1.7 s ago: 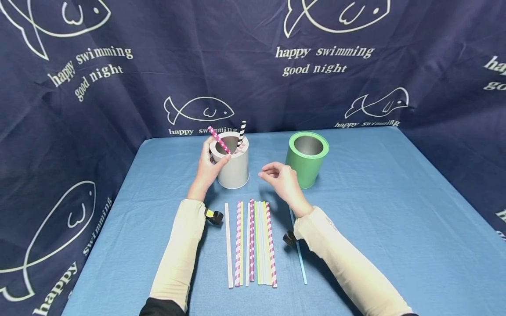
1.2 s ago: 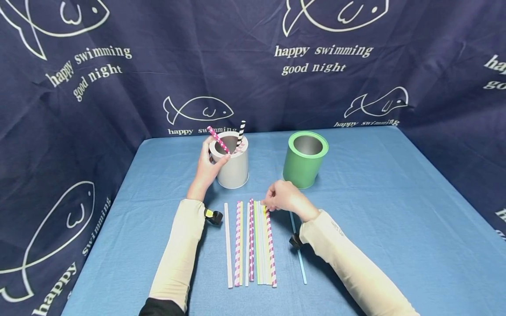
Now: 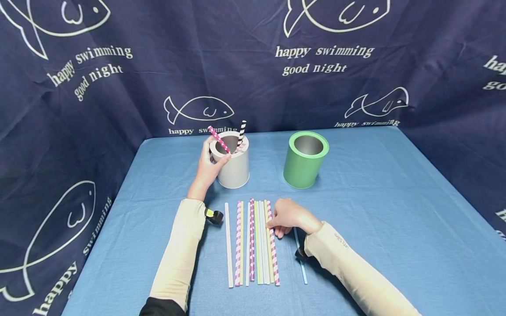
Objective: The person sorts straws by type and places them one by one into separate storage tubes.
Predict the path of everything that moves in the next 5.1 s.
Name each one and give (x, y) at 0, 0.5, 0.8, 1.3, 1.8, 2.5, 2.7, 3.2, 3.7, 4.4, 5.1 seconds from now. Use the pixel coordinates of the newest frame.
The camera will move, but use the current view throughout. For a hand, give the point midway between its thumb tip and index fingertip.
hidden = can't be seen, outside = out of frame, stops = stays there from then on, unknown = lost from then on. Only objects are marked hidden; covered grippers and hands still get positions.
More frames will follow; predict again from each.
red and white striped straw: (273, 242) (278, 235) (281, 223) (282, 210) (284, 187) (282, 182) (277, 185) (280, 185) (285, 172) (274, 135) (257, 137)
right hand: (274, 229) (281, 223) (288, 211) (289, 198) (291, 183) (285, 180) (280, 183) (283, 183) (287, 169) (277, 132) (262, 132)

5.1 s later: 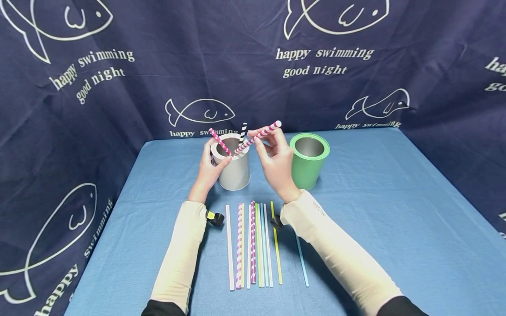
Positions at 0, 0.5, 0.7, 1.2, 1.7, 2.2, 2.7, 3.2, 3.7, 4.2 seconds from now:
red and white striped straw: (256, 139) (247, 142) (246, 141) (245, 139) (241, 144) stops
right hand: (261, 134) (252, 139) (249, 138) (248, 138) (248, 138) (249, 141) (259, 148) (262, 168) (259, 190) (256, 211)

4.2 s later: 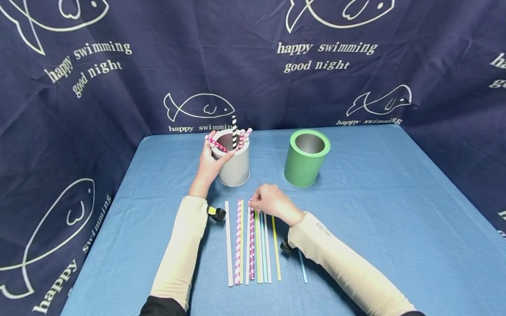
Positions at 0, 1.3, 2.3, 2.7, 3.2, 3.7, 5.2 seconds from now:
purple polka dot straw: (252, 239) (248, 238) (256, 209) (257, 192) (266, 184) (267, 184) (274, 181)
right hand: (256, 208) (253, 221) (260, 195) (264, 184) (273, 176) (272, 177) (279, 175)

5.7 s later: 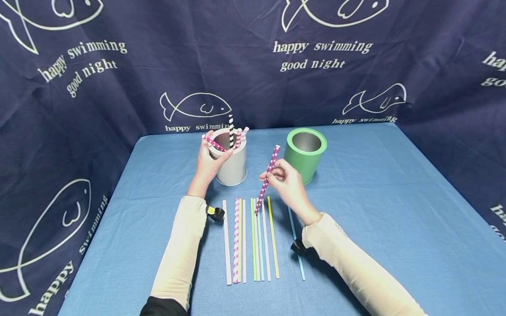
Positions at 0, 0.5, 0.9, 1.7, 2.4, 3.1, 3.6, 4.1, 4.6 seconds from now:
purple polka dot straw: (266, 180) (265, 156) (264, 135) (251, 132) (246, 128) (244, 131) (241, 138) stops
right hand: (272, 173) (269, 148) (267, 131) (256, 128) (248, 127) (248, 129) (248, 131) (265, 142) (261, 161)

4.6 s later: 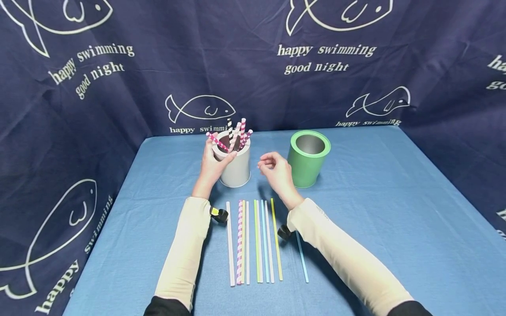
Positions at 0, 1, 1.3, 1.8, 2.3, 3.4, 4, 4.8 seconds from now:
pink and white striped straw: (240, 242) (240, 242) (236, 242) (235, 242) (235, 241) (243, 222) (238, 217) (250, 210)
right hand: (265, 162) (245, 216) (243, 223) (243, 224) (241, 225) (253, 207) (247, 206) (261, 200)

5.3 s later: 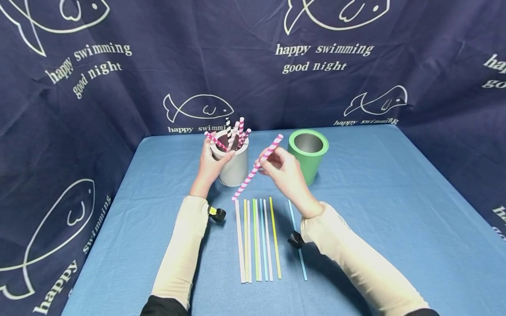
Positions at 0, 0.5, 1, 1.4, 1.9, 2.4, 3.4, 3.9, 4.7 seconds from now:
pink and white striped straw: (257, 168) (261, 135) (254, 132) (251, 134) (246, 138) (241, 143) stops
right hand: (264, 159) (268, 128) (261, 124) (254, 129) (249, 134) (249, 135) (259, 154) (249, 174) (240, 206)

